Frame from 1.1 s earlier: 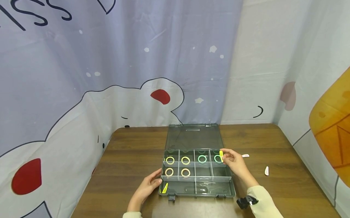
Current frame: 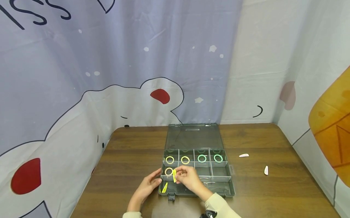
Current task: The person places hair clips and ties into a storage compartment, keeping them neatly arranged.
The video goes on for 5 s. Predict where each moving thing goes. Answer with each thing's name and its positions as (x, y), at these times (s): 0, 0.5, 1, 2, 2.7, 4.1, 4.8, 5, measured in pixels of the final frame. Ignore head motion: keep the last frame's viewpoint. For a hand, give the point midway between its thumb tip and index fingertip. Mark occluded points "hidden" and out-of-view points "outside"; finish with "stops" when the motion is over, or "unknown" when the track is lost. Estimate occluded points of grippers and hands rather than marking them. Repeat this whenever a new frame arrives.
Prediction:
yellow hair clip: (174, 176) (169, 182) (169, 186) (165, 188) stops
right hand: (174, 173) (167, 179) (169, 184) (170, 184) (191, 163) (242, 147) (242, 152) (242, 153)

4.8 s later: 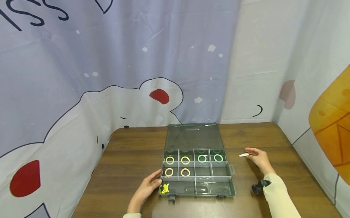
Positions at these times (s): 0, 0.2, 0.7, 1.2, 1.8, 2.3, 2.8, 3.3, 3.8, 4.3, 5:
white hair clip: (244, 155) (243, 155) (242, 154) (242, 153) (243, 153) (243, 148) (234, 144) (219, 143) (198, 152) (183, 167) (176, 182)
right hand: (243, 152) (242, 153) (241, 152) (240, 153) (242, 151) (241, 148) (232, 144) (217, 143) (197, 151) (182, 166) (175, 180)

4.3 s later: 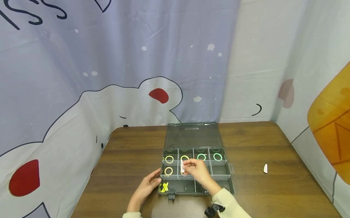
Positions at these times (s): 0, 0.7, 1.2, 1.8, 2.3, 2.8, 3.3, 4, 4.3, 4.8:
white hair clip: (182, 167) (176, 181) (176, 182) (176, 185) stops
right hand: (181, 165) (175, 179) (175, 181) (176, 183) (178, 182) (183, 173) (203, 155) (234, 148) (248, 150) (264, 156)

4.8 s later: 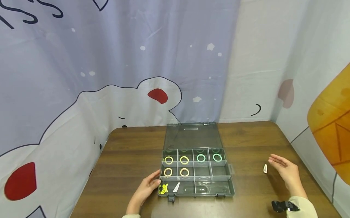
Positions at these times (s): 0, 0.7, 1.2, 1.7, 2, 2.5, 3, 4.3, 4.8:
white hair clip: (265, 169) (264, 169) (264, 169) (264, 168) (264, 163) (254, 158) (234, 158) (182, 181) (179, 183)
right hand: (264, 156) (261, 163) (260, 166) (260, 165) (260, 161) (252, 157) (232, 154) (181, 177) (178, 181)

